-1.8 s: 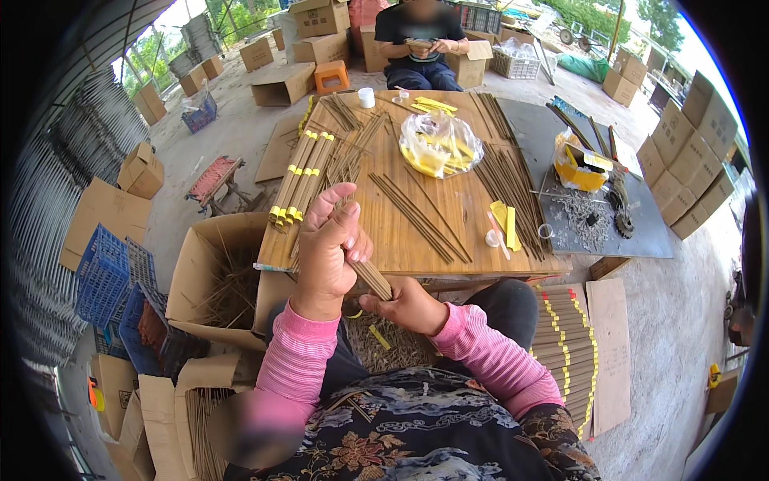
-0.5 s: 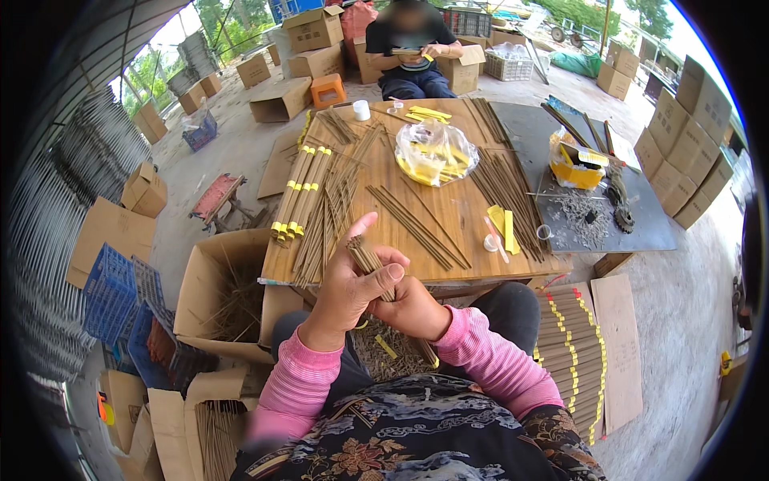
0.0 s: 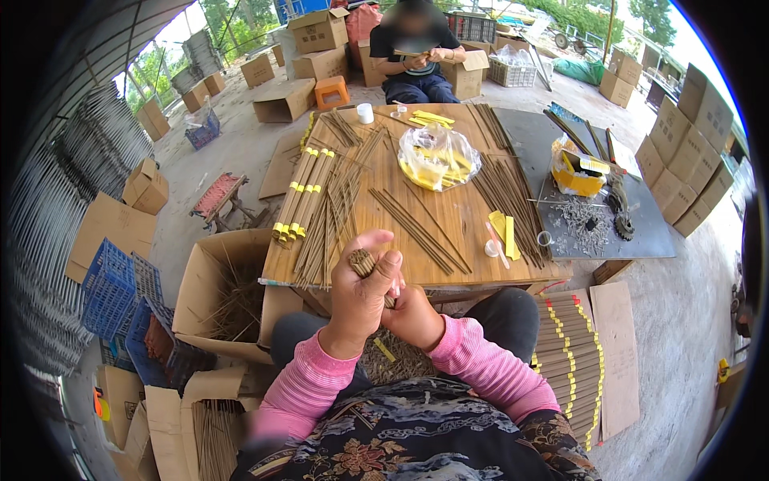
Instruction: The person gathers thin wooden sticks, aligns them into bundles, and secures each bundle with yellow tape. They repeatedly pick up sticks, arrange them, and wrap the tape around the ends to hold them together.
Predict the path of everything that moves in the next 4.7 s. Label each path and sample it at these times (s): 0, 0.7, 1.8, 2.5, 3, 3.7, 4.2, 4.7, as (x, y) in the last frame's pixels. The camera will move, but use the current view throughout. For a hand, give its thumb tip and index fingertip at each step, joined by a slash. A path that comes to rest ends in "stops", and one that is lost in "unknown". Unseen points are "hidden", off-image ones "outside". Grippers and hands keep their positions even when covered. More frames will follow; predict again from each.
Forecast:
stick bundle with yellow bands: (383, 290) (395, 305) (384, 357) (397, 348) (381, 340) (376, 339) (372, 349) (356, 354)
yellow paper strip: (509, 237) (509, 237) (509, 237) (509, 237) (509, 237) (519, 215) (427, 335) (417, 327)
left hand: (395, 256)/(390, 239) (416, 278)/(399, 241) (418, 308)/(426, 320) (416, 301)/(430, 327) (416, 288)/(424, 308) (411, 287)/(419, 305) (401, 286)/(415, 298) (386, 307)/(401, 305)
right hand: (370, 308)/(371, 291) (389, 313)/(383, 272) (427, 297)/(424, 299) (429, 313)/(421, 306) (501, 228)/(499, 231) (523, 221)/(523, 222) (425, 325)/(423, 318) (420, 328)/(414, 328)

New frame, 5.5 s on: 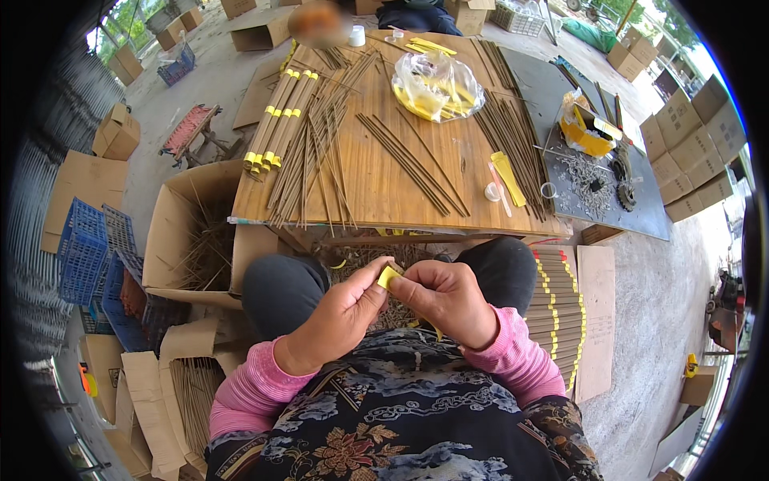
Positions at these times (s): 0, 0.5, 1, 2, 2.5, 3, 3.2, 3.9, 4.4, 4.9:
stick bundle with yellow bands: (361, 310) (370, 303) (374, 302) (399, 304) (408, 326) (403, 309) (405, 308) (406, 299) (420, 320) (419, 334)
yellow paper strip: (390, 279) (409, 289) (402, 277) (396, 266) (415, 291) (409, 274) (410, 288) (404, 265) (417, 288) (430, 309)
left hand: (384, 286)/(395, 261) (389, 279)/(402, 265) (385, 271)/(403, 269) (409, 296)/(415, 266) (425, 312)/(407, 259) (409, 293)/(376, 242) (409, 293)/(391, 251) (411, 296)/(412, 276) (431, 317)/(427, 265) (438, 321)/(424, 269)
right hand: (397, 283)/(402, 296) (402, 284)/(409, 297) (399, 284)/(412, 276) (420, 297)/(407, 296) (431, 325)/(426, 317) (416, 309)/(428, 247) (417, 312)/(425, 291) (420, 301)/(424, 293) (435, 325)/(430, 310) (446, 333)/(433, 316)

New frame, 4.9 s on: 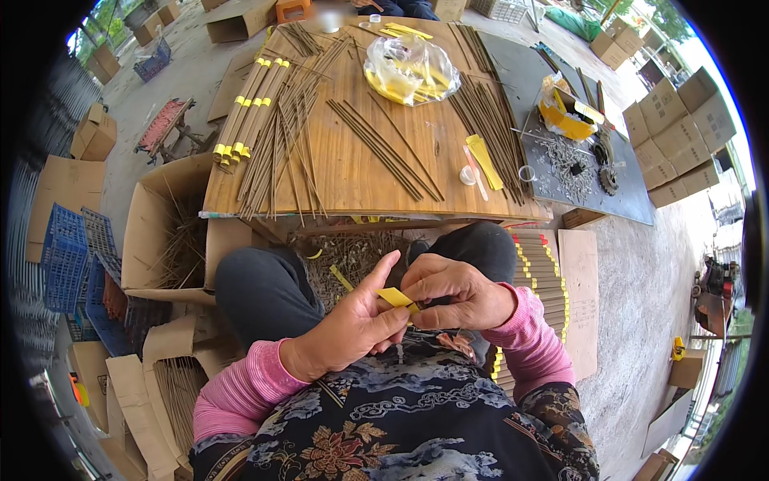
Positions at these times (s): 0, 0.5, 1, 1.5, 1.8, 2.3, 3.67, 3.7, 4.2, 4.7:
stick bundle with yellow bands: (390, 325) (390, 326) (373, 331) (370, 329) (375, 296) (384, 278) (380, 213) (381, 210) (388, 201) (386, 206)
yellow paper strip: (398, 299) (409, 308) (414, 319) (405, 321) (386, 299) (388, 267) (388, 198) (388, 197) (396, 189) (397, 195)
left hand: (409, 311)/(395, 257) (406, 310)/(401, 263) (387, 298)/(400, 265) (392, 294)/(407, 267) (375, 280)/(377, 239) (385, 281)/(384, 240) (370, 193)/(389, 180) (371, 192)/(390, 179) (386, 182)/(398, 179) (388, 192)/(396, 182)
right hand: (418, 323)/(405, 306) (421, 318)/(406, 303) (424, 313)/(401, 305) (426, 326)/(404, 316) (411, 340)/(411, 317) (399, 287)/(408, 277) (480, 173)/(492, 177) (476, 177)/(490, 184) (499, 188)/(498, 186) (490, 187)/(491, 193)

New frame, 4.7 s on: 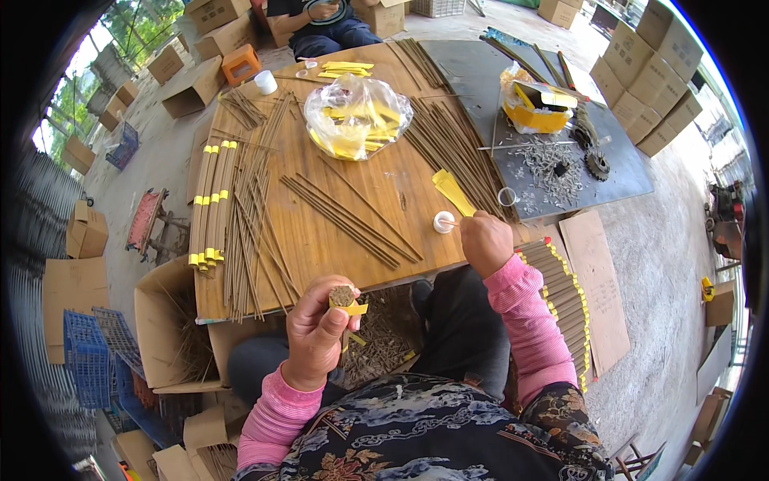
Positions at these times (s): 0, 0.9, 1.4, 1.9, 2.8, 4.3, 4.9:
stick bundle with yellow bands: (344, 325) (338, 333) (327, 374) (324, 387) (327, 393) (350, 402) (345, 423)
yellow paper strip: (352, 309) (328, 301) (302, 332) (289, 346) (298, 351) (354, 381) (340, 396)
flat wooden glue spatula: (459, 224) (475, 226) (354, 316) (322, 353) (322, 349) (449, 223) (449, 223)
left hand: (340, 314)/(350, 291) (304, 305)/(329, 281) (274, 339)/(309, 305) (266, 348)/(299, 318) (276, 360)/(310, 326) (339, 395)/(365, 357) (307, 404)/(366, 370)
right hand: (467, 229)/(470, 235) (489, 236)/(483, 243) (395, 325)/(381, 327) (364, 360)/(351, 360) (366, 357)/(352, 359) (364, 389)/(336, 343) (365, 406)/(327, 360)

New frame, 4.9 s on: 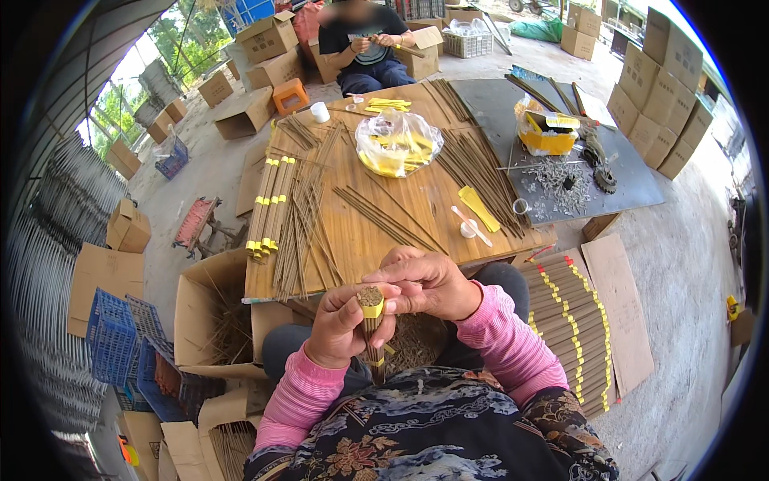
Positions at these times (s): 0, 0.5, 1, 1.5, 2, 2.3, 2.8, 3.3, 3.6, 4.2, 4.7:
stick bundle with yellow bands: (373, 335) (372, 334) (343, 289) (369, 265) (598, 326) (566, 339) (571, 332) hidden hidden hidden hidden
yellow paper strip: (373, 309) (369, 304) (294, 218) (320, 158) (642, 294) (605, 316) hidden hidden hidden hidden hidden
left hand: (347, 305)/(395, 290) (345, 296)/(391, 277) (274, 226)/(303, 207) (312, 188)/(332, 156) (365, 247)/(355, 230) (372, 251)/(360, 237) (295, 287)/(284, 280) (220, 384)/(218, 380) (254, 456)/(252, 453) (267, 475)/(258, 473) (271, 475)/(266, 471)
right hand: (391, 323)/(367, 280) (382, 303)/(361, 275) (366, 329)/(350, 306) (395, 315)/(386, 311) (600, 323)/(596, 323) (569, 332)/(566, 338) (573, 327)/(572, 332) (568, 250)/(568, 243) (513, 210)/(510, 199) (448, 214)/(440, 205) (449, 224)/(441, 216)

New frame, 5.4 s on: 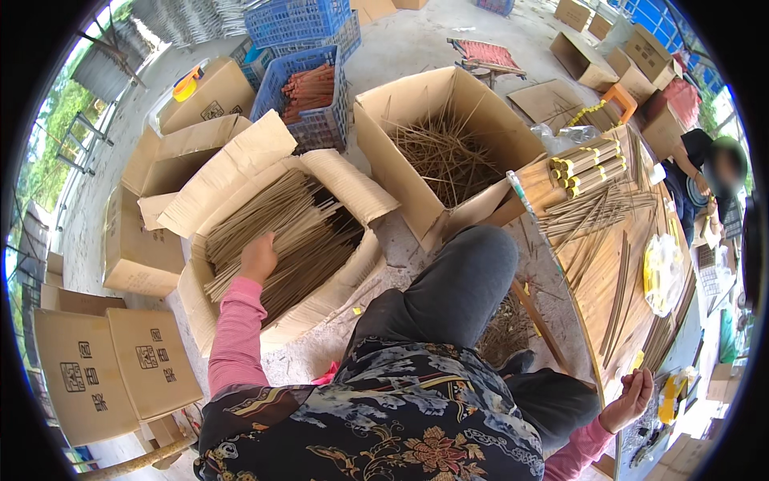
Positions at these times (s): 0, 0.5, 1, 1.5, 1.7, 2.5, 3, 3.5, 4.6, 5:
large handful of thin sticks: (267, 247) (222, 196) (404, 117) (672, 209) (679, 238) (678, 266) (668, 260) (653, 224) (664, 198) (663, 266)
left hand: (271, 250)/(271, 240) (229, 178)/(228, 178) (376, 53)/(374, 61) (666, 221)/(664, 211) (667, 260)/(668, 252) (676, 256)/(677, 246) (676, 225)/(673, 217) (653, 185)/(651, 180) (661, 180)/(659, 173) (658, 282)/(661, 267)
right hand: (641, 378)/(645, 369) (634, 379)/(637, 371) (607, 349)/(609, 342) (609, 314)/(618, 310) (620, 307)/(623, 299) (598, 310)/(603, 301) (584, 314)/(589, 303) (598, 323)/(611, 326) (597, 308)/(597, 297) (614, 315)/(629, 304)

